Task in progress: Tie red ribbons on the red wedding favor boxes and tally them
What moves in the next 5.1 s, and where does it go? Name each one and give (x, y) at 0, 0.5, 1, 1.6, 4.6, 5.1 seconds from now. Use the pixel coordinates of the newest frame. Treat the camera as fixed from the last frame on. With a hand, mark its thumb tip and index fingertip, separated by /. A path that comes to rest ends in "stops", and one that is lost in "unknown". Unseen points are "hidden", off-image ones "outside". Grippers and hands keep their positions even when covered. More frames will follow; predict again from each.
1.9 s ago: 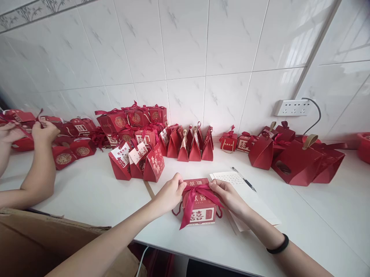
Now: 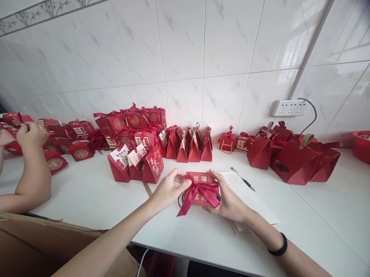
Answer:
red favor box with large bow and cord handles: (200, 191) (207, 188) (210, 196) (209, 188) hidden hidden
black and clear pen: (244, 180) (244, 180) (244, 180) (244, 180) hidden (251, 168)
left hand: (190, 180)/(187, 180) (200, 214)/(190, 164) (204, 215)/(211, 184) (198, 205)/(207, 181) unknown
right hand: (206, 205)/(209, 170) (210, 208)/(226, 171) (213, 214)/(236, 175) (212, 200)/(232, 177) unknown

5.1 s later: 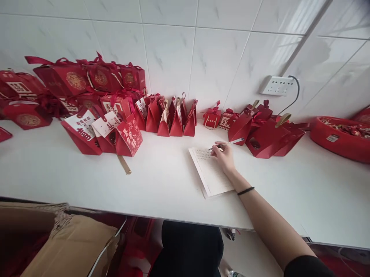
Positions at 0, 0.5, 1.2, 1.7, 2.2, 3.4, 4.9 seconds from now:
black and clear pen: (228, 144) (229, 152) (226, 147) (225, 148) (226, 148) (239, 152) (232, 147)
right hand: (212, 144)/(216, 144) (213, 143)/(212, 151) (211, 155)/(217, 157) (210, 157)/(215, 158) (211, 155)/(216, 157) (223, 141)/(229, 143) (232, 146)/(231, 140)

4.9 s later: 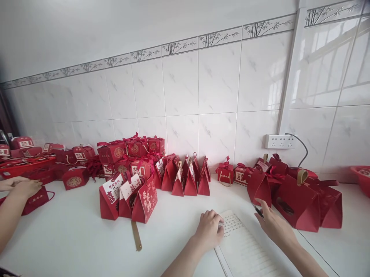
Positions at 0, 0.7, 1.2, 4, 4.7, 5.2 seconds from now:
black and clear pen: (259, 212) (271, 248) hidden (269, 241) stops
red floral triangular favor box with strap: (145, 200) (148, 196) (157, 193) (233, 240) (230, 244) (229, 243)
left hand: (222, 229)/(225, 225) (151, 191)/(136, 185) (156, 182)/(155, 183) (224, 216)/(233, 211) (224, 217)/(235, 209) (224, 217)/(235, 209)
right hand: (259, 210)/(256, 202) (251, 212)/(249, 217) (242, 217)/(240, 223) outside (231, 219)/(232, 213) (234, 218)/(234, 216)

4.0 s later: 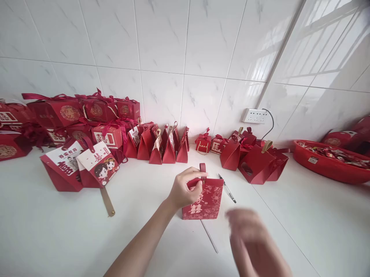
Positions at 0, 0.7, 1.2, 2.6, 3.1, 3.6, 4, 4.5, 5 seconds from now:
left hand: (200, 181)/(209, 176) (200, 182)/(212, 174) (200, 182)/(211, 174) (202, 180)/(195, 167) (204, 181)/(204, 182) (205, 179)/(203, 171) (203, 181)/(209, 178) stops
right hand: (217, 253)/(221, 240) (205, 183)/(207, 178) (208, 182)/(208, 180) (210, 180)/(210, 186) stops

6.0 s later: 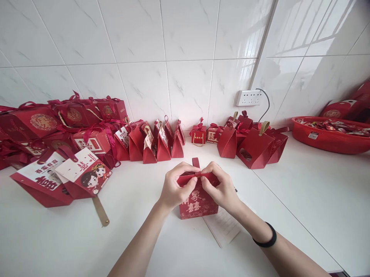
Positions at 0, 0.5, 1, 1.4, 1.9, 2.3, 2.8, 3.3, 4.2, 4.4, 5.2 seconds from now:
black and clear pen: hidden hidden hidden hidden hidden hidden hidden hidden (225, 180) (225, 180) (221, 172)
red floral triangular favor box with strap: (198, 197) (198, 197) (198, 197) (201, 169) (215, 168) (198, 157) (192, 162) (193, 163) (210, 142) (207, 142) (211, 143)
left hand: (196, 178)/(201, 173) (195, 178)/(200, 172) (197, 176)/(198, 171) (197, 179)/(183, 154) (202, 186)/(189, 159) (186, 166)/(178, 156) (177, 157)/(178, 159) (171, 157)/(177, 158) (196, 189)/(194, 179) (194, 188)/(194, 181) (143, 145)/(137, 136)
right hand: (204, 177)/(204, 180) (204, 176)/(206, 180) (204, 174)/(203, 179) (225, 156)/(225, 158) (228, 159)/(231, 156) (219, 156)/(219, 152) (213, 159)/(209, 160) (213, 156)/(213, 160) (210, 143)/(213, 139) (209, 146)/(215, 139) (225, 173)/(225, 178)

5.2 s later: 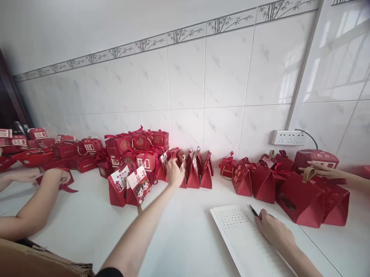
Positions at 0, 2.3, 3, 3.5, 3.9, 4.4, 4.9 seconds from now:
black and clear pen: (255, 213) (254, 213) hidden hidden hidden (259, 224) (259, 224)
small red favor box with ribbon bow: (146, 161) hidden (225, 209) (219, 201) (196, 189) (194, 189) (198, 189)
loose red ribbon: hidden hidden (247, 236) (244, 230) (236, 206) (240, 195) (197, 166)
right hand: (260, 216)/(261, 223) (260, 217)/(259, 220) (241, 206)/(239, 213) (241, 210)/(238, 208) (246, 210)/(242, 208) (247, 193)/(246, 196) (196, 153)/(197, 158)

